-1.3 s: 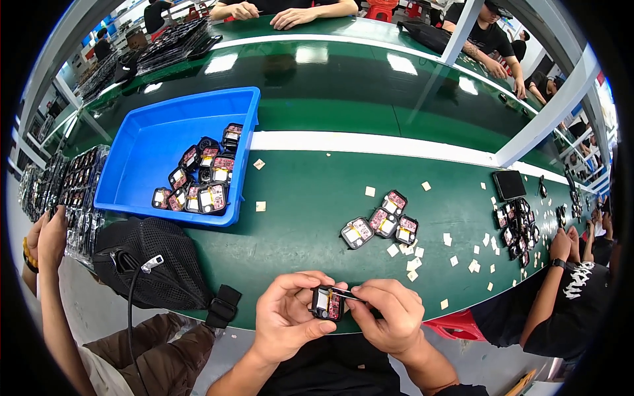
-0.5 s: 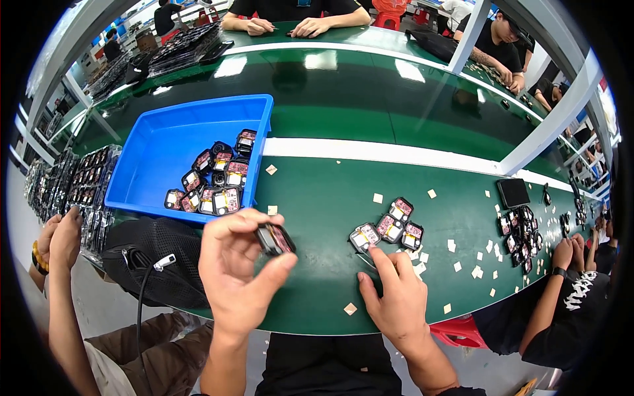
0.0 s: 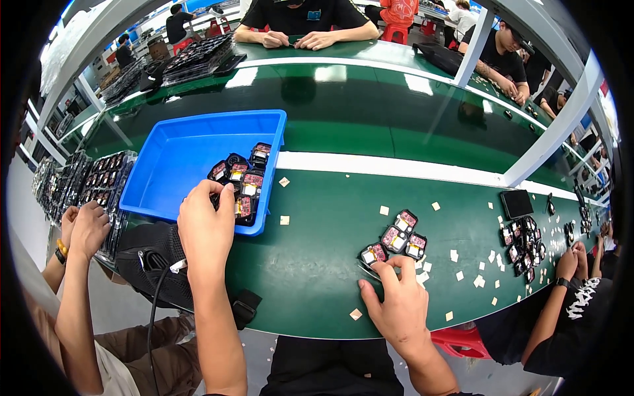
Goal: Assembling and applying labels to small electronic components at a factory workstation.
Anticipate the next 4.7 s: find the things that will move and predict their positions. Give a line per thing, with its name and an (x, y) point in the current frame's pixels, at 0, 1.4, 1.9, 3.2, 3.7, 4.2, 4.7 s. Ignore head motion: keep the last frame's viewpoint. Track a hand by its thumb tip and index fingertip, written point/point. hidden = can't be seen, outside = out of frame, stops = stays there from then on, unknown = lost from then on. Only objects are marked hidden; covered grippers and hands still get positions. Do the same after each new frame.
metal tweezers: (371, 274) (366, 301) (361, 302) (386, 266) (380, 273) (380, 287) (386, 332)
black electronic module with pink board: (373, 256) (340, 304) (345, 305) (286, 257) (236, 174) (248, 187) (248, 187)
black electronic module with pink board: (394, 240) (394, 240) (394, 240) (394, 240) (385, 261) (378, 273) (356, 301)
left hand: (224, 192)/(216, 193) (349, 329)/(330, 283) (349, 327)/(336, 284) (301, 279)/(269, 239) (252, 183)/(232, 164) (281, 224)/(271, 207) (346, 299)/(367, 284)
right hand: (364, 284)/(376, 268) (363, 306)/(373, 293) (367, 307)/(370, 299) (382, 275)/(394, 251) (371, 282)/(389, 270) (366, 290)/(386, 279) (360, 320)/(379, 306)

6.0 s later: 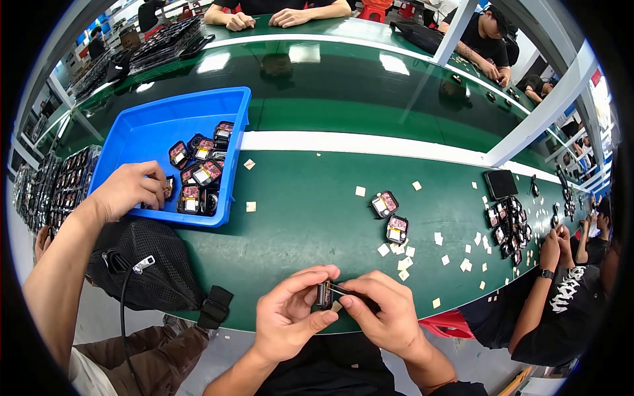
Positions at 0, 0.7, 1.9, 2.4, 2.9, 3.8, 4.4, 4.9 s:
metal tweezers: (351, 294) (346, 288) (340, 286) (340, 284) (342, 285) (341, 285) (339, 284) (394, 259)
black electronic module with pink board: (324, 295) (322, 292) (324, 293) (325, 290) (326, 291) (326, 291) (327, 291) (308, 289)
left hand: (334, 319)/(322, 272) (329, 314)/(314, 272) (329, 312)/(318, 268) (327, 310)/(318, 264) (329, 312)/(319, 265) (329, 311)/(319, 266) (332, 308)/(320, 266) (314, 313)/(298, 267)
right hand: (343, 299)/(346, 288) (346, 291)/(355, 280) (347, 288)/(350, 285) (349, 290)/(352, 284) (350, 290)/(353, 283) (348, 290)/(351, 284) (348, 290)/(351, 284) (381, 259)/(402, 235)

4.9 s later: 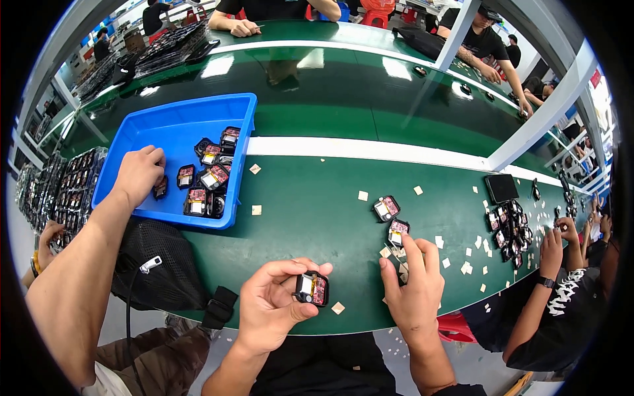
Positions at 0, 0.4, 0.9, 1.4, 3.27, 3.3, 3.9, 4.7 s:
metal tweezers: (396, 261) (389, 259) (385, 269) (365, 338) (353, 287) (353, 287) (365, 266) (381, 251)
black electronic module with pink board: (312, 289) (189, 178) (188, 179) (187, 180) (187, 180) (187, 180) (187, 180) hidden
black electronic module with pink board: (398, 234) (394, 237) (382, 252) (341, 316) (338, 293) (338, 293) (323, 287) (195, 180)
black electronic module with pink board: (386, 208) (386, 208) (386, 208) (386, 208) (386, 208) (386, 208) (386, 208) (381, 240)
left hand: (318, 313)/(303, 268) (212, 168)/(195, 162) (199, 165)/(194, 144) (315, 285)/(349, 290) (333, 308)/(332, 268) (333, 308)/(332, 268) (323, 305)/(316, 262) (200, 171)/(196, 169)
right hand: (384, 262)/(404, 238) (378, 261)/(396, 245) (377, 269)/(393, 257) (348, 321)/(361, 313) (359, 293)/(363, 285) (358, 294)/(362, 285) (368, 274)/(373, 262) (373, 255)/(389, 249)

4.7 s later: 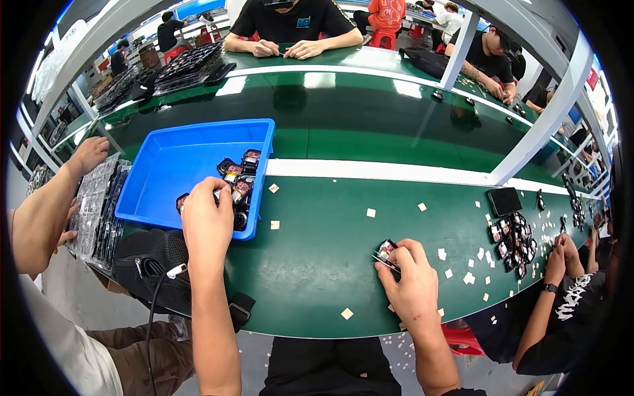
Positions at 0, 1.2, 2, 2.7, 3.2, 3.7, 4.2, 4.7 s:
metal tweezers: (386, 262) (361, 293) (359, 293) (360, 293) (356, 292) (378, 292) (379, 292) (368, 294)
black electronic module with pink board: (218, 196) (238, 194) (238, 194) (238, 194) (238, 194) (238, 194) hidden hidden
black electronic module with pink board: (386, 251) hidden (345, 298) (347, 298) (345, 295) (327, 281) (255, 175) hidden
right hand: (380, 266)/(394, 260) (367, 298)/(371, 288) (366, 299)/(369, 291) (367, 299)/(370, 290) (364, 300)/(366, 291) (372, 295)/(376, 285) (372, 294)/(376, 285) (364, 296)/(366, 286)

